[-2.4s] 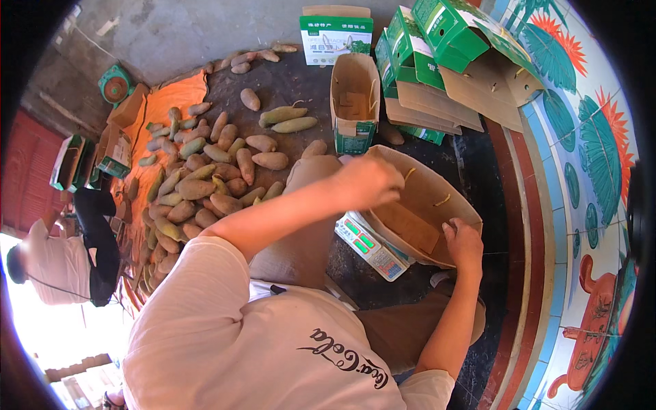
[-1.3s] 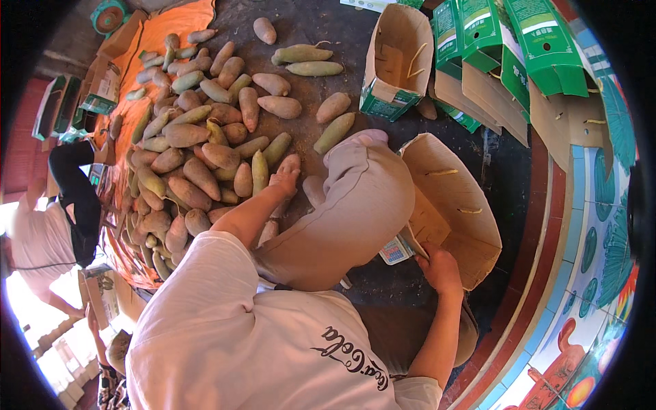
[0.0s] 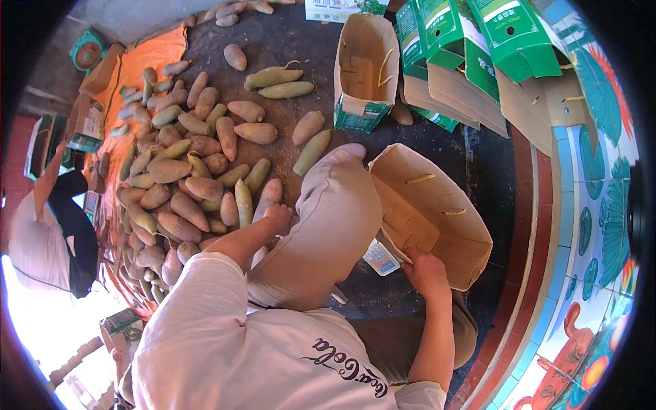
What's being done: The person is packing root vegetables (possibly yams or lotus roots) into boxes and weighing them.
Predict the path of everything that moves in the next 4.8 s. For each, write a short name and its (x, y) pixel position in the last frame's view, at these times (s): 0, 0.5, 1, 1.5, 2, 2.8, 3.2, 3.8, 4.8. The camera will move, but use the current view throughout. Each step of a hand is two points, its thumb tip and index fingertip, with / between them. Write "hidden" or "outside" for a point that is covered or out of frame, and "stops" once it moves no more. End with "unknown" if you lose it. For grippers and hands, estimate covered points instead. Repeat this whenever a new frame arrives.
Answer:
stout brown radish: hidden (265, 152) (410, 147) (417, 200) (419, 232) stops
left hand: (285, 234)/(287, 215) (270, 173)/(246, 150) (402, 179)/(397, 127) (413, 227)/(417, 201) (441, 222)/(445, 207) (283, 178)/(280, 171) (257, 215)/(256, 205) (258, 209)/(258, 192) (254, 190)/(251, 183)
right hand: (407, 267)/(410, 254) (408, 250)/(415, 247) (405, 247)/(411, 242) (403, 246)/(410, 239) (404, 245)/(410, 242) (407, 249)/(413, 244) (409, 252)/(414, 242) (412, 256)/(414, 244) (415, 260)/(416, 248)

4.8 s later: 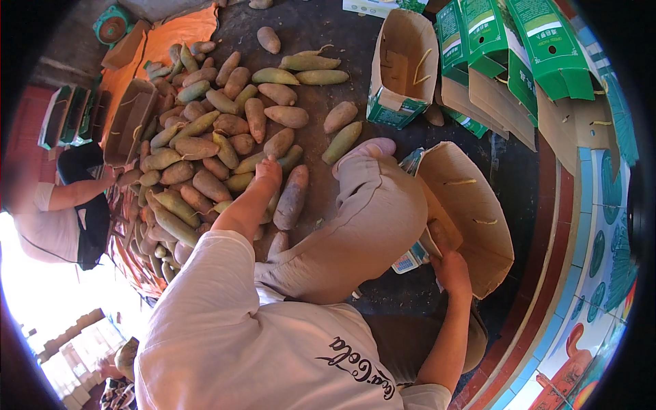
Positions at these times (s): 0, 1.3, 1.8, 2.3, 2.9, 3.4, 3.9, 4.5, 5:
long green radish: hidden (361, 81) (453, 205) (420, 197) stops
left hand: (277, 175)/(275, 168) (348, 105)/(334, 86) (457, 212)/(462, 194) (374, 115)/(380, 108) (301, 207)/(308, 192) (304, 199)/(313, 179) (304, 186)/(309, 173) (303, 177)/(306, 168) (287, 155)/(270, 140)
right hand: (436, 260)/(438, 249) (427, 246)/(435, 241) (427, 243)/(434, 239) (430, 247)/(435, 242) (432, 253)/(440, 247) (435, 257)/(436, 248) stops

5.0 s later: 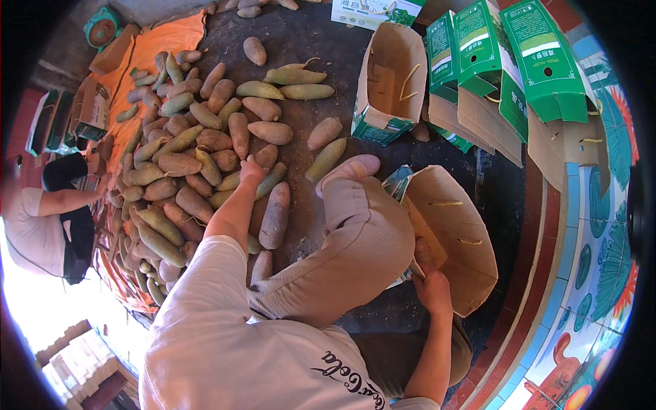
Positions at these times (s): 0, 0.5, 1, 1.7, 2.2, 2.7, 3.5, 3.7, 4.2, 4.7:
oval brown radish: (263, 160) (258, 167) (318, 131) (442, 226) (424, 246) stops
left hand: (270, 171)/(253, 155) (265, 175)/(251, 172) (306, 140)/(306, 137) (450, 240)/(446, 213) (462, 229)/(474, 205) (318, 140)/(316, 131) (278, 220)/(284, 208) (283, 227)/(290, 213) (279, 238)/(286, 230) (284, 214)/(273, 189)
right hand: (418, 278)/(420, 269) (416, 274)/(418, 264) (412, 268)/(416, 261) (412, 261)/(416, 257) (412, 260)/(417, 255) (409, 263)/(415, 256) (410, 272)/(415, 263) stops

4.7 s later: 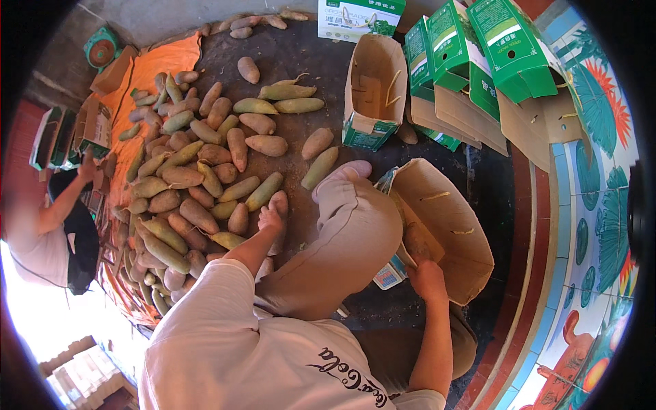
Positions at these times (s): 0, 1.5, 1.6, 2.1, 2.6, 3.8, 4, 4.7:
large long reddish radish: (276, 218) (258, 170) stops
pale green radish: (320, 168) (320, 168) (320, 168) (321, 166) (322, 168) (434, 225) (411, 220) (411, 220)
left hand: (284, 223)/(273, 200) (281, 189)/(280, 170) (293, 192)/(292, 173) (318, 188)/(301, 175) (320, 184)/(307, 184) (441, 210)/(444, 190) (433, 186)/(437, 172) (248, 199)/(242, 196)

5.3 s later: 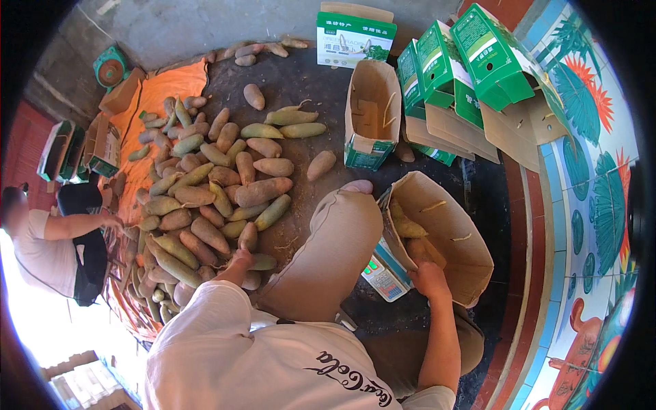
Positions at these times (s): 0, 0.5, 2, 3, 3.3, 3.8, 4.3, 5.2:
thick green radish: (258, 262) (258, 262) (282, 161) (437, 246) stops
plump brown radish: (249, 280) (249, 280) (249, 280) (249, 280) (249, 280) (249, 280) (249, 280) (236, 272)
left hand: (254, 260)/(243, 244) (246, 271)/(247, 258) (282, 184)/(269, 161) (367, 172)/(373, 154) (281, 195)/(281, 188) (247, 248)/(244, 233) (254, 255)/(252, 240) (258, 285)/(262, 278)
right hand: (412, 274)/(414, 264) (411, 272)/(411, 263) (405, 263)/(402, 261) (402, 265)/(406, 257) (405, 266)/(408, 261) (406, 270)/(409, 259) stops

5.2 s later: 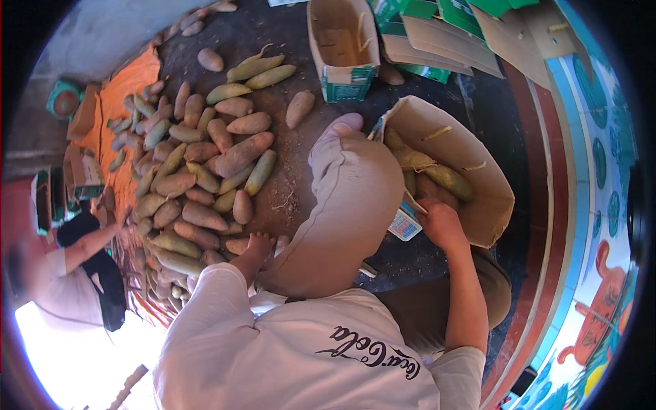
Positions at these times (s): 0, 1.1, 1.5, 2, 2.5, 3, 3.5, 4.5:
open cardboard box with yellow handles: (448, 169) (438, 166) (439, 163) (437, 161) (439, 163) (441, 165) (441, 167) (443, 172)
plump brown radish: (242, 246) (256, 154) (272, 88) (444, 177) stops
left hand: (270, 250)/(273, 241) (253, 188)/(246, 179) (263, 103)/(241, 67) (440, 150)/(428, 104) (267, 91)/(266, 78) (238, 188)/(236, 182) (239, 222)/(235, 215) (246, 207)/(244, 196)
right hand: (422, 216)/(423, 206) (414, 207)/(411, 204) (409, 204)/(407, 201) (407, 201)/(405, 198) (406, 202)/(405, 199) (410, 207)/(410, 201) (411, 208)/(413, 201) (417, 214)/(419, 204)

